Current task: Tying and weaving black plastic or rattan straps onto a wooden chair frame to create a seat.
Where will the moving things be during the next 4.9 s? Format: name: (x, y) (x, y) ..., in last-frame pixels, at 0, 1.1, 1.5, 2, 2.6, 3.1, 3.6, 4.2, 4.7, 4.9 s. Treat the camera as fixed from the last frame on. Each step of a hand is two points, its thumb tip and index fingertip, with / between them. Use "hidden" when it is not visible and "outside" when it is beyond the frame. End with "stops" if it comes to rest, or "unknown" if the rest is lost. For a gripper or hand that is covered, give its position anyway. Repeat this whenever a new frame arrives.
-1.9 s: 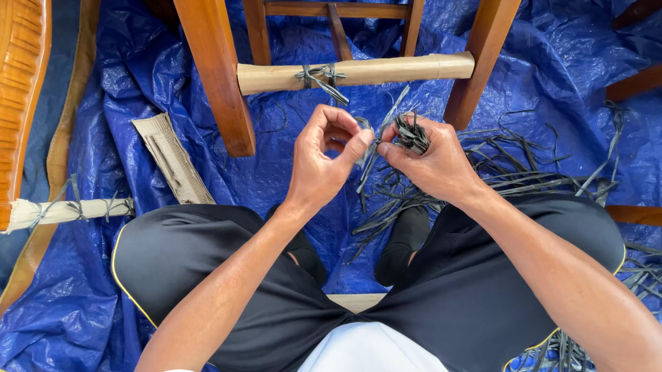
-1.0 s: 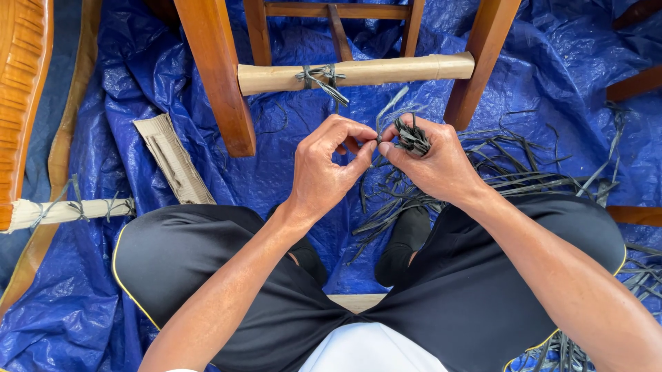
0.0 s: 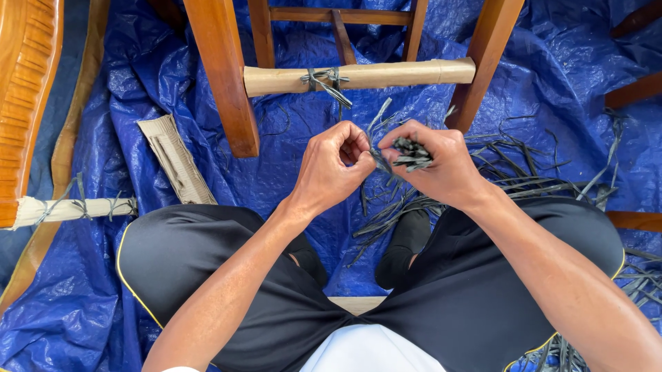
bundle of black plastic straps: (413, 155) (425, 142) (427, 137) (457, 113) (496, 88) (402, 190) (445, 148) (512, 129) (587, 151) (590, 163)
single black plastic strap: (379, 157) (381, 141) (388, 138) (396, 121) (397, 88) (393, 146) (403, 155) hidden hidden hidden
left hand: (371, 156)/(362, 154) (356, 135)/(349, 137) (371, 148)/(373, 108) (363, 139)/(362, 137) (315, 102)/(327, 126) (376, 155)/(375, 159) (376, 164)/(368, 172) (368, 189)/(362, 190) (386, 183)/(388, 174) (380, 175)/(381, 171)
right hand: (386, 157)/(386, 145) (404, 146)/(416, 138) (409, 145)/(417, 137) (436, 115)/(445, 112) (467, 88)/(476, 92) (404, 123)/(374, 140) (478, 84)/(449, 96) (624, 49)/(582, 77) (648, 88)/outside (623, 105)/outside

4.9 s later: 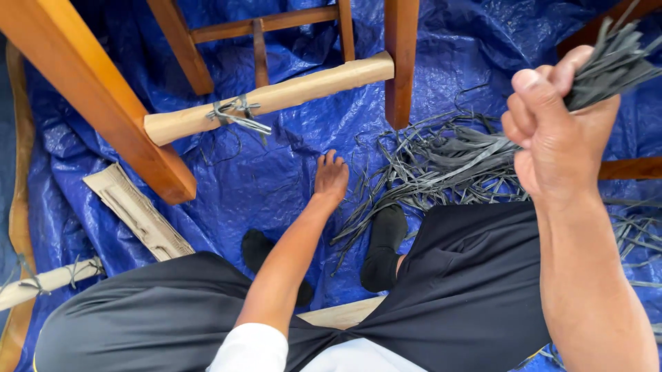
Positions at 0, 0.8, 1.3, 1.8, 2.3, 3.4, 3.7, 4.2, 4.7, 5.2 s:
bundle of black plastic straps: (502, 147) (377, 193) (383, 162) (404, 142) (427, 120) (541, 123) (576, 148) (592, 90) (498, 104) (528, 139)
single black plastic strap: hidden (318, 173) (334, 159) (344, 152) hidden hidden hidden hidden hidden hidden
left hand: (341, 174)/(343, 169) (324, 160)/(331, 153) (329, 175)/(336, 167) (326, 188)/(332, 184) (298, 164)/(309, 156) (369, 207)/(364, 198) (371, 195)/(365, 182) (366, 172)/(366, 166) (450, 139)/(445, 128) (368, 193)/(363, 183)
right hand: (520, 78)/(563, 88) (360, 130)/(346, 150) (389, 84)/(368, 94) (435, 50)/(409, 84) (466, 45)/(447, 80) (597, 27)/(592, 57) (635, 65)/(614, 92) (552, 84)/(564, 95) (460, 95)/(455, 110) (558, 60)/(550, 84)

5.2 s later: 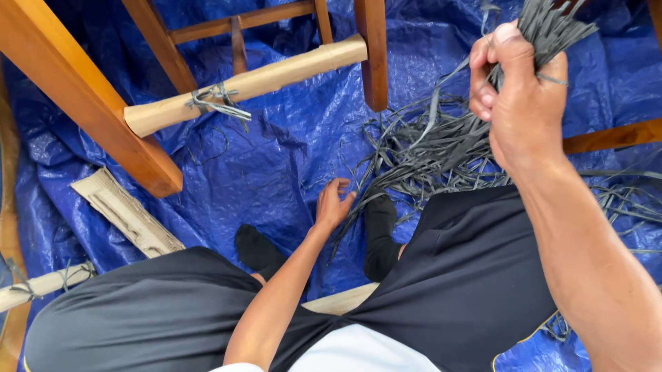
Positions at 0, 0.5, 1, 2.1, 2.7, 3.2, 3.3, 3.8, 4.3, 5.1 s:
bundle of black plastic straps: (486, 114) (541, 74) (488, 82) (470, 78) (457, 96) (522, 74) (515, 74) (442, 97) (485, 106) (506, 86)
left hand: (353, 189)/(348, 179) (338, 198)/(335, 194) (338, 176)/(330, 163) (378, 104)/(381, 84) (424, 80)/(427, 75) (329, 194)/(327, 190) (321, 189)/(322, 186) (418, 132)/(414, 118) (436, 125)/(425, 99) (379, 160)/(378, 155)
right hand: (506, 30)/(502, 55) (500, 54)/(493, 89) (443, 83)/(444, 100) (425, 74)/(418, 91) (419, 106)/(419, 109) (488, 58)/(483, 103) (480, 61)/(479, 99) (417, 97)/(419, 107) (454, 104)/(474, 117) (479, 76)/(481, 95)

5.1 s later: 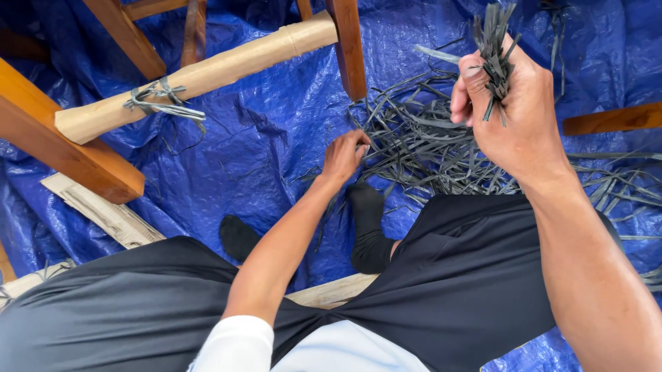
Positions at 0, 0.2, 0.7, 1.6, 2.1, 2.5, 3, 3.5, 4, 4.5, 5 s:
bundle of black plastic straps: (493, 70) (479, 70) (443, 70) (452, 107) (504, 118) (501, 62) (439, 70) (480, 87) (499, 105) (489, 111) (481, 113)
left hand: (367, 147)/(366, 142) (351, 135)/(350, 125) (308, 125)/(316, 134) (389, 153)/(385, 156) (404, 144)/(395, 131) (382, 141)/(375, 130) (391, 126)/(391, 114) (349, 179)/(326, 151) (328, 170)/(325, 162) (346, 206)/(340, 201) (321, 184)/(316, 176)
right hand: (462, 59)/(466, 81) (446, 64)/(447, 79) (401, 64)/(422, 97) (479, 11)/(458, 51) (570, 17)/(537, 55) (453, 47)/(487, 79) (407, 58)/(401, 76) outside/(510, 49) (560, 9)/(531, 51) (521, 4)/(507, 42) (483, 14)/(473, 52)

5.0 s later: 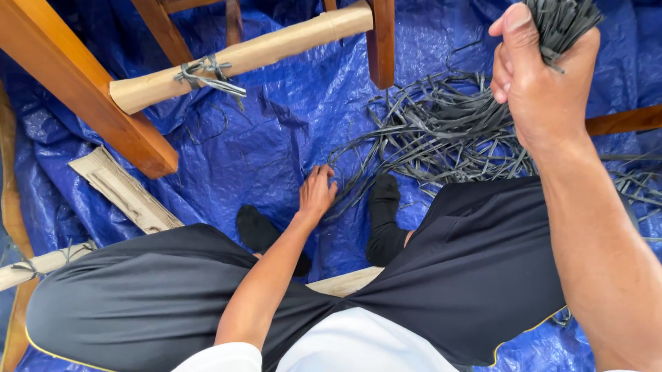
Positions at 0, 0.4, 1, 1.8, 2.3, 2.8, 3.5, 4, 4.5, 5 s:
bundle of black plastic straps: (502, 109) (497, 106) (456, 119) (422, 70) (343, 132) (233, 175) (222, 171) (226, 190) stops
left hand: (334, 181)/(330, 173) (340, 216)/(337, 204) (328, 142)/(333, 136) (467, 153)/(445, 99) (410, 149)/(397, 152) (291, 150)/(289, 149) (287, 160)/(257, 151) (276, 161)/(274, 164) (286, 175)/(276, 171) (262, 172)/(258, 170)
right hand: (509, 15)/(497, 52) (505, 11)/(495, 42) (467, 27)/(463, 60) (417, 51)/(427, 80) (386, 41)/(392, 69) (360, 162)/(363, 134) (379, 163)/(380, 154) (349, 173)/(345, 169) (315, 170)/(312, 169) (304, 173)/(305, 173)

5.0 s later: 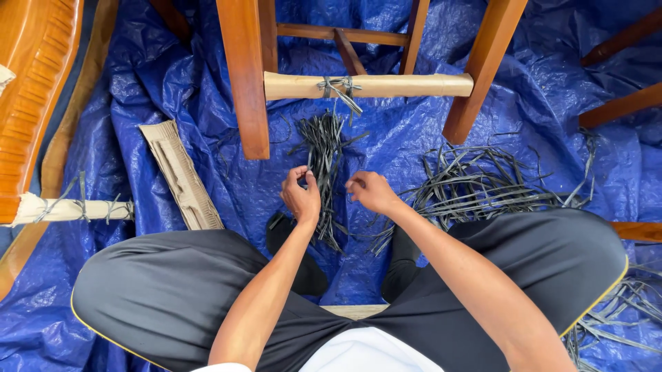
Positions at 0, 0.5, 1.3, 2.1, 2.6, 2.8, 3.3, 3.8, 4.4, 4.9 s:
black plastic tying strap: (336, 186) (335, 175) (376, 114) (373, 78) (376, 77) (379, 77) (380, 73) (374, 91) stops
left hand: (310, 174)/(306, 171) (335, 183)/(331, 182) (374, 94)/(378, 79) (380, 83)/(369, 80) (376, 80)/(373, 72) (378, 71)/(371, 67) (378, 90)/(366, 83) (375, 80)/(363, 76) (371, 82)/(365, 74) (376, 64)/(363, 62)
right hand: (351, 185)/(349, 185) (335, 153)/(327, 161) (374, 102)/(372, 102) (367, 115)/(355, 119) (390, 79)/(387, 95) (383, 55)/(383, 79) (384, 38)/(375, 54) (389, 113)/(381, 125) (356, 114)/(356, 111) (373, 121)/(376, 135)

